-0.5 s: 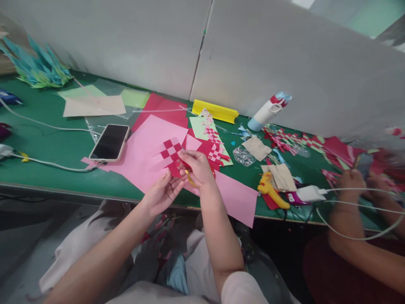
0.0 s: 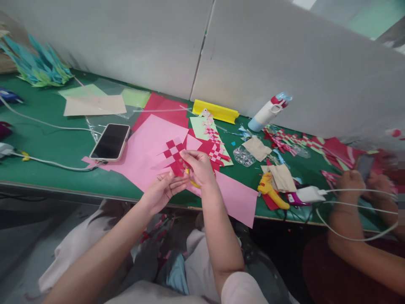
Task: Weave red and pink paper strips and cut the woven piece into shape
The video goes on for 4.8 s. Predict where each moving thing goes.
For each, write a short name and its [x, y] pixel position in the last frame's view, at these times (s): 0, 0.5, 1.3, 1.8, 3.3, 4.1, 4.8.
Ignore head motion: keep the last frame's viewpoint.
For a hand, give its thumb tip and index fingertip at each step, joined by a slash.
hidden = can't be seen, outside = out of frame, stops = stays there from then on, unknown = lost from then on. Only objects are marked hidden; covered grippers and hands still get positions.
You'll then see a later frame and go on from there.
red and pink woven paper piece: [175, 156] [175, 158] [174, 158] [175, 160] [157, 162] stops
yellow-handled scissors: [190, 175] [190, 172] [190, 173] hidden [186, 163] stops
left hand: [175, 171]/[178, 178] [176, 172]/[180, 174] [179, 174]/[180, 176] [180, 178]/[179, 176] [161, 171]/[157, 164] [164, 170]/[159, 166] [163, 170]/[159, 167]

